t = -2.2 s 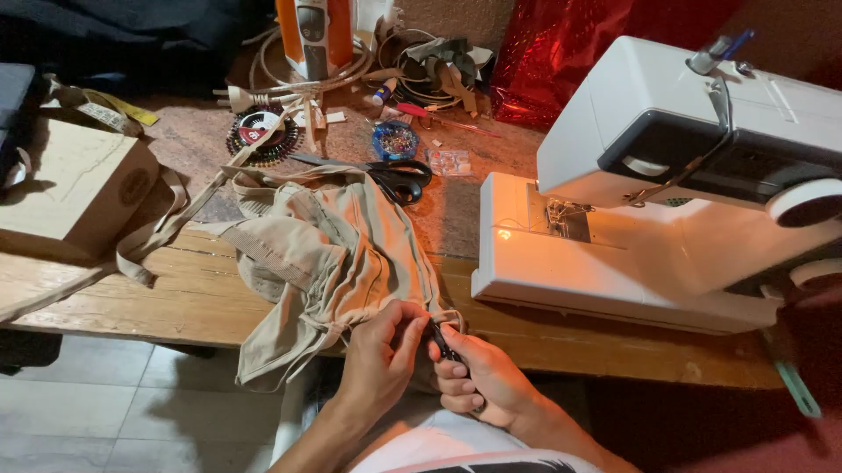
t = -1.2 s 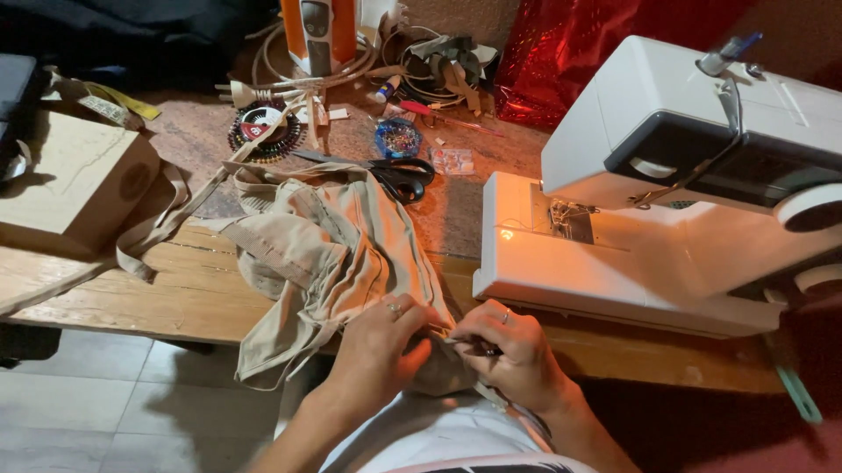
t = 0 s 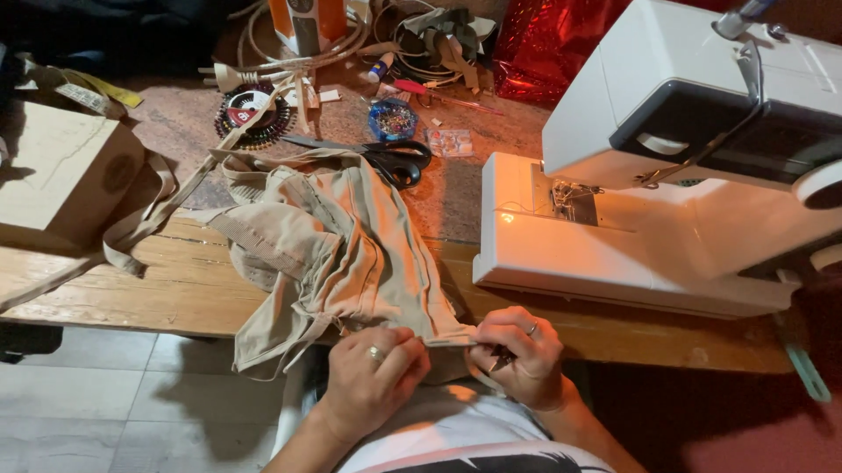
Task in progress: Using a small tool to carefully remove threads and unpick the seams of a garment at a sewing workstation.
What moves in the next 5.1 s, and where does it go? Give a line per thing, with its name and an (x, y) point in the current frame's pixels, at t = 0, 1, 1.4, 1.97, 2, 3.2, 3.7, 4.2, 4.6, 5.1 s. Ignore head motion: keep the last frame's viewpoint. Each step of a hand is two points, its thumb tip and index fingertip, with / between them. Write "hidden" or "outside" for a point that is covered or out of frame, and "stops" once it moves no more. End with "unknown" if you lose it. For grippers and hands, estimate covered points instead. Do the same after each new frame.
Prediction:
small black thread snips: (501, 355) (494, 349) (492, 353) (481, 358) (478, 359) (483, 345) (481, 351) (498, 327) (497, 345) (478, 352)
left hand: (428, 350)/(419, 348) (434, 349)/(429, 344) (435, 357)/(433, 351) (443, 370)/(429, 354) (445, 372)/(428, 352) (430, 348)/(428, 343) (434, 355)/(433, 349) (426, 345)/(420, 352) (424, 345)/(424, 344) (433, 345)/(428, 345)
right hand: (472, 334)/(476, 336) (458, 344)/(453, 335) (454, 349)/(449, 339) (450, 350)/(450, 350) (448, 353)/(447, 353) (447, 348)/(440, 334) (454, 348)/(451, 347) (463, 329)/(457, 336) (443, 366)/(448, 335) (445, 342)/(442, 331)

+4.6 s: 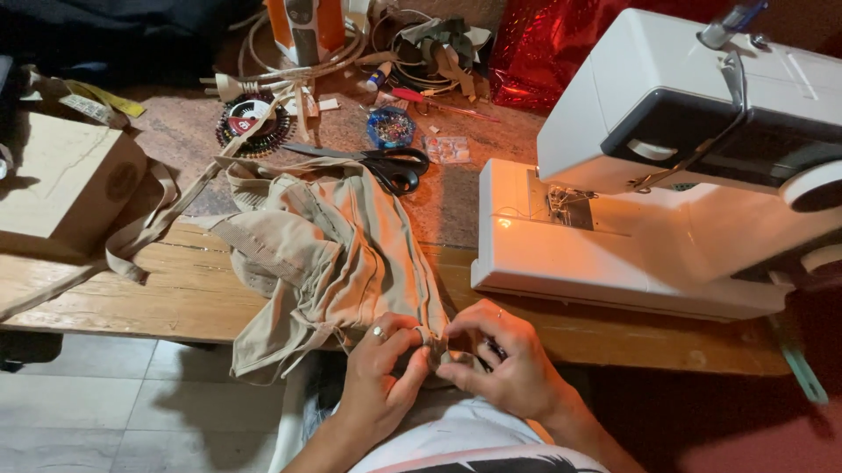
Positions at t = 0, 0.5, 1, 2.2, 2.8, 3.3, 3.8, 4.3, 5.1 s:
beige garment with straps: (329, 261) (328, 262) (327, 262) (325, 263) (326, 263) (329, 267) (325, 253) (318, 237) (309, 248)
small black thread snips: (493, 348) (475, 355) (474, 351) (485, 349) (477, 360) (503, 363) (434, 326) (435, 325) (450, 310)
left hand: (422, 349)/(422, 348) (431, 349)/(426, 348) (432, 348)/(427, 350) (432, 350)/(430, 347) (418, 339)/(416, 334) (388, 400)/(389, 401) (336, 305)/(353, 269) (383, 312)/(369, 301) (383, 305)/(382, 300)
right hand: (440, 369)/(446, 339) (443, 345)/(439, 335) (453, 334)/(450, 334) (457, 337)/(457, 336) (439, 387)/(437, 347) (485, 381)/(486, 365) (421, 340)/(412, 307) (407, 329)/(407, 315) (413, 311)/(413, 307)

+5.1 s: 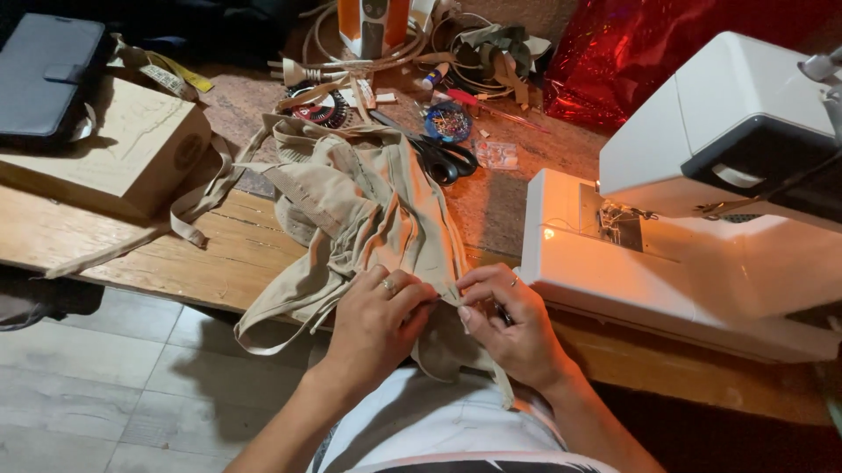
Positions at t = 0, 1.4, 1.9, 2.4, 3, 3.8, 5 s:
small black thread snips: (500, 313) (476, 322) (469, 330) (478, 314) (473, 316) (465, 325) (473, 299)
left hand: (432, 299)/(432, 294) (430, 304)/(433, 316) (426, 303)/(427, 314) (429, 299)/(427, 312) (432, 325)/(433, 299) (429, 310)/(436, 312) (427, 322)/(426, 328)
right hand: (462, 309)/(463, 305) (444, 319)/(441, 307) (445, 328)/(441, 331) (447, 319)/(448, 303) (448, 308)/(446, 301) (448, 319)/(444, 318) (456, 288)/(453, 282)

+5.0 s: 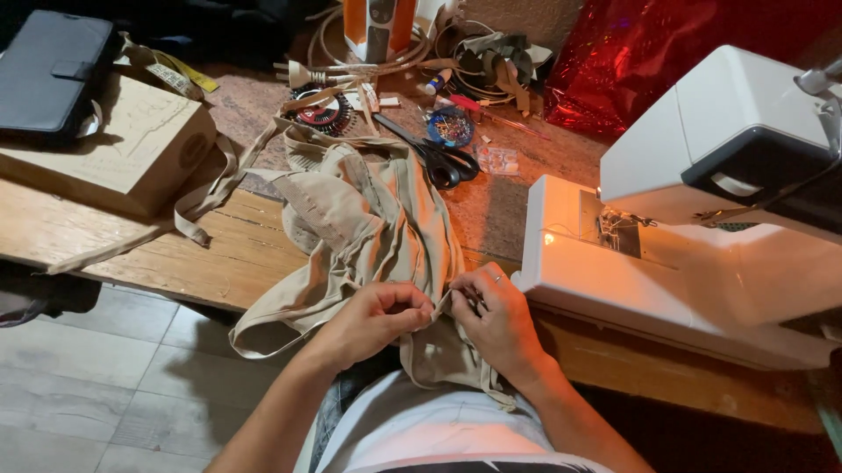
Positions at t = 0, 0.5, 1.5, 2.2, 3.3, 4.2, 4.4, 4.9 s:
small black thread snips: (475, 302) (480, 305) (458, 320) (462, 325) (449, 361) (477, 317) (484, 306) (485, 299)
left hand: (429, 324)/(429, 330) (439, 318)/(437, 311) (432, 306)/(435, 315) (432, 307)/(428, 321) (434, 320)/(442, 319) (429, 315)/(428, 315) (428, 311)/(433, 301) (436, 318)/(445, 297)
right hand: (458, 291)/(456, 285) (447, 301)/(438, 283) (450, 326)/(458, 337) (442, 316)/(462, 335) (423, 356)/(451, 368) (443, 314)/(450, 311) (456, 303)/(461, 310) (459, 298)/(460, 305)

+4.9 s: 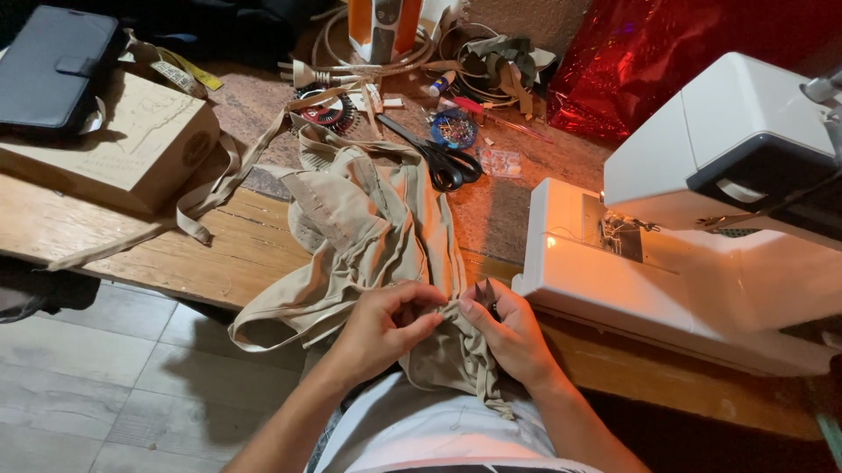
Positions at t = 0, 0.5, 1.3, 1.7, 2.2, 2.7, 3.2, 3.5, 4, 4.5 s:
small black thread snips: (487, 300) (491, 302) (491, 301) (491, 301) (491, 301) (478, 311) (475, 365) (459, 360) stops
left hand: (439, 318)/(447, 298) (426, 310)/(427, 304) (425, 314)/(432, 309) (438, 325)/(434, 297) (424, 320)/(429, 311) (437, 336)/(449, 321) (427, 314)/(433, 318) (430, 309)/(434, 319) (432, 310)/(441, 318) (434, 311)/(441, 319)
right hand: (462, 298)/(462, 306) (467, 302)/(469, 309) (467, 304)/(466, 308) (468, 302)/(466, 307) (468, 303)/(466, 307) (460, 312)/(479, 320) (477, 329)/(442, 372) (454, 330)/(443, 358) (452, 326)/(445, 350) (452, 324)/(447, 350)

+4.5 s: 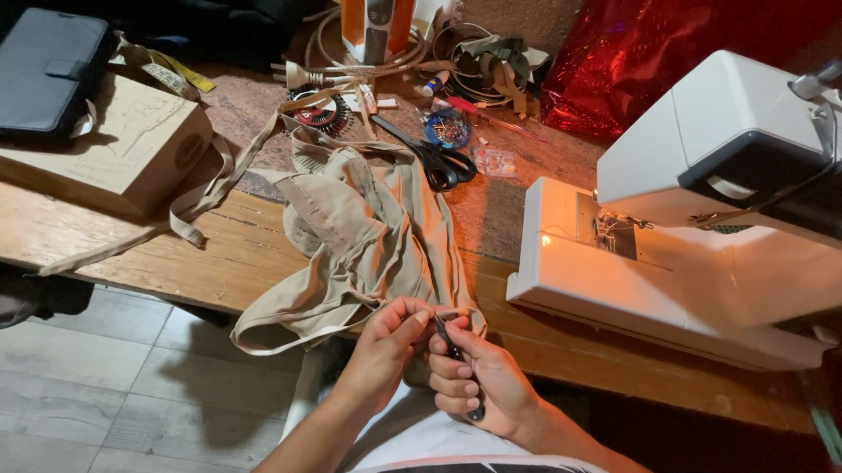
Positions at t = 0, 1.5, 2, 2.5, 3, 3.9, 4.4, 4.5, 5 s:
small black thread snips: (454, 355) (462, 361) (462, 360) (462, 359) (461, 358) (478, 335) (471, 332) (471, 332) (485, 336)
left hand: (429, 310)/(436, 318) (429, 312)/(437, 319) (429, 311)/(435, 319) (429, 311)/(436, 319) (428, 311)/(430, 318) (434, 320)/(443, 325) (434, 319)/(442, 323) (433, 319)/(444, 321) (432, 332)/(433, 300)
right hand: (447, 323)/(442, 349) (452, 322)/(435, 349) (453, 322)/(436, 349) (453, 322)/(436, 349) (451, 321)/(437, 348) (446, 334)/(449, 328) (450, 326)/(456, 330) stops

